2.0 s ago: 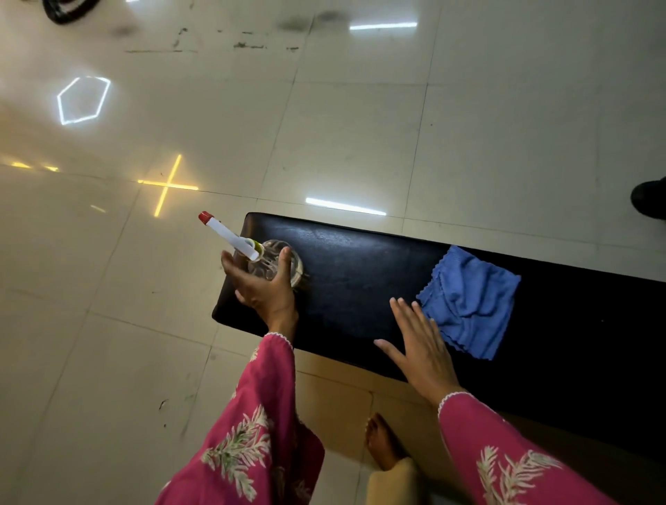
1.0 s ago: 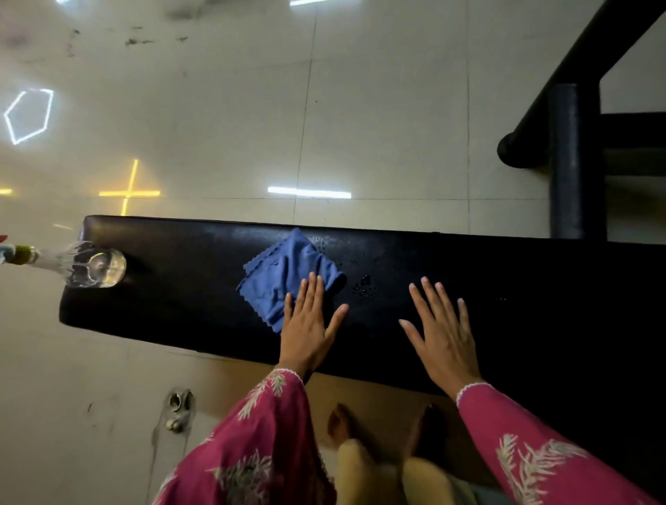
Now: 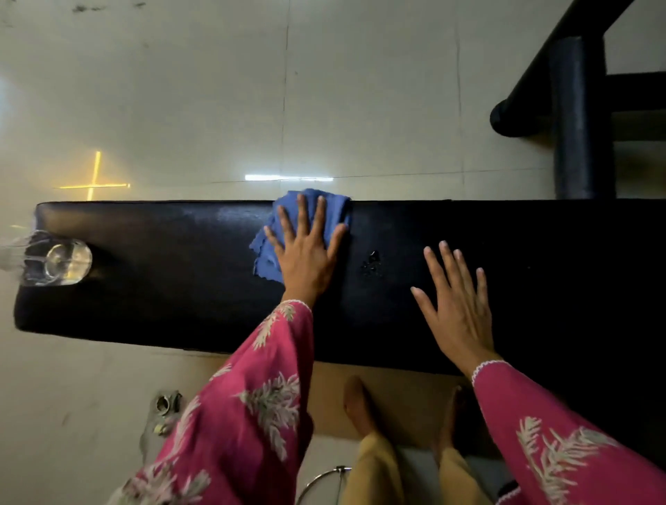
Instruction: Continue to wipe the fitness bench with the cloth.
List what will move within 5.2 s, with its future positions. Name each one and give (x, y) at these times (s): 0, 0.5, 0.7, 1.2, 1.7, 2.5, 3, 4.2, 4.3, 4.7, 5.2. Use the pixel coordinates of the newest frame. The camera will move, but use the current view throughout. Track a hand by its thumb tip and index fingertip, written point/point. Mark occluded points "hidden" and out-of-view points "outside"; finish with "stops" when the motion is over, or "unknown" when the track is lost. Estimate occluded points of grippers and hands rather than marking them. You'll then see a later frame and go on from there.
blue cloth: (300, 231) (334, 240) (363, 238) (350, 264) (370, 284) (383, 239) (410, 238) (414, 288) (437, 303) (448, 308) (455, 277)
left hand: (345, 227)/(319, 197) (395, 231)/(359, 202) (410, 259)/(384, 218) (398, 280)/(361, 241) (422, 295)/(381, 261) (430, 244)/(396, 213) (473, 242)/(436, 207) (462, 316)/(438, 282) (471, 342)/(460, 306) (482, 343)/(471, 310) (474, 312)/(461, 272)
right hand: (416, 286)/(431, 251) (453, 295)/(462, 262) (464, 305)/(473, 272) (480, 320)/(488, 285) (507, 325)/(515, 287) (535, 315)/(544, 276) (532, 318)/(540, 280) (536, 321)/(545, 283) (538, 321)/(545, 284) (545, 327)/(557, 289) (547, 324)/(563, 287)

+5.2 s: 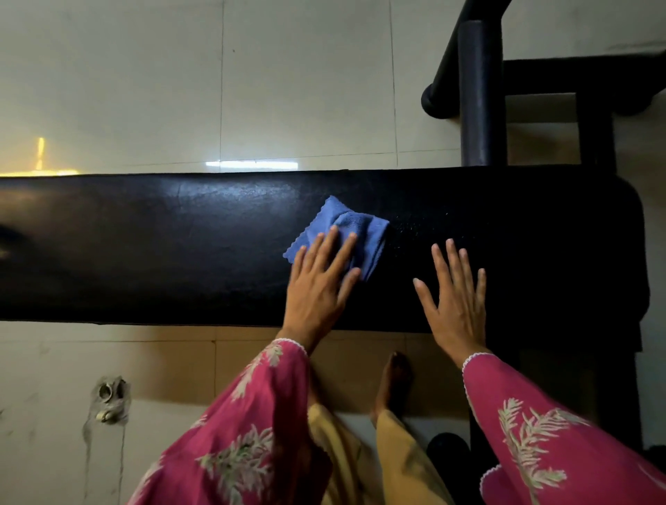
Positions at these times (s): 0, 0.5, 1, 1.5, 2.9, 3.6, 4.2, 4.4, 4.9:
blue cloth: (338, 237) (337, 242) (350, 244) (402, 230) (410, 200) (467, 203) (473, 240) (464, 259) (471, 267)
left hand: (355, 268)/(348, 233) (282, 258)/(273, 235) (293, 251)/(287, 229) (325, 250)/(321, 225) (343, 227)/(333, 201) (390, 234)/(380, 204) (407, 246)/(394, 218) stops
right hand: (418, 276)/(438, 244) (308, 250)/(324, 221) (321, 257)/(332, 226) (382, 237)/(395, 214) (383, 201)/(388, 174) (442, 202)/(456, 176) (450, 246)/(462, 219) (436, 272)/(449, 244) (444, 255)/(461, 225)

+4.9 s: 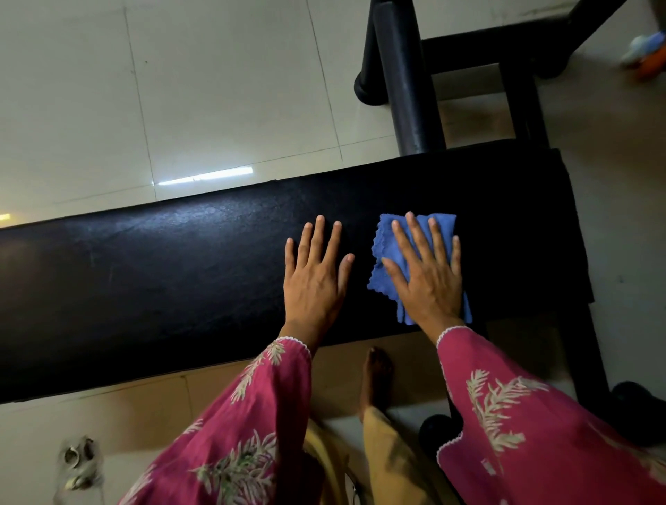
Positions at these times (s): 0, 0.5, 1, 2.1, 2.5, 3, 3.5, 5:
blue cloth: (416, 262) (462, 250) (442, 237) (458, 183) (462, 188) (489, 201) (486, 245) (539, 180)
left hand: (348, 253)/(333, 224) (364, 258)/(350, 229) (373, 234)/(358, 204) (374, 222)/(362, 190) (390, 214)/(378, 184) (399, 218)/(384, 187) (413, 232)/(396, 199) (452, 204)/(438, 173)
right hand: (387, 255)/(400, 220) (433, 239)/(452, 216) (408, 241)/(411, 207) (429, 168)/(436, 145) (429, 187)/(435, 158) (463, 190)/(480, 166) (455, 246)/(466, 216) (516, 161)/(530, 138)

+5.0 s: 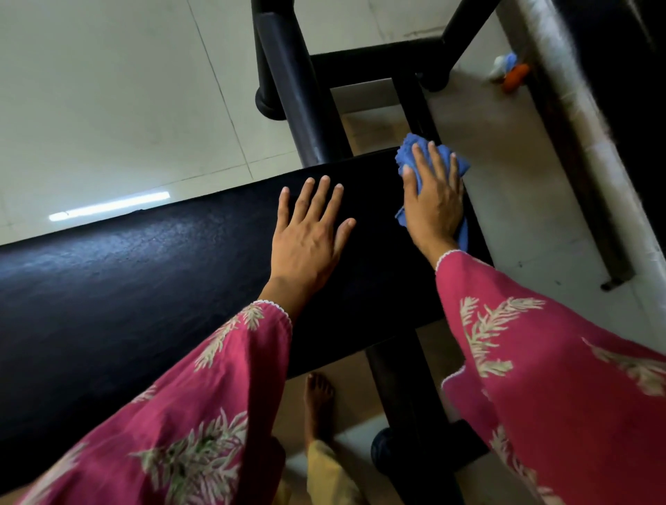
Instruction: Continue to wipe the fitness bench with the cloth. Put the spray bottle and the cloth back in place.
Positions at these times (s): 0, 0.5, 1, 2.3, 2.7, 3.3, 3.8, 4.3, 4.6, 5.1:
blue cloth: (431, 185) (443, 195) (446, 220) hidden outside hidden hidden hidden hidden outside
left hand: (349, 218)/(333, 186) (374, 224)/(359, 187) (369, 235)/(358, 197) outside outside unknown
right hand: (407, 168)/(416, 145) (421, 182)/(429, 157) (422, 218)/(428, 191) unknown

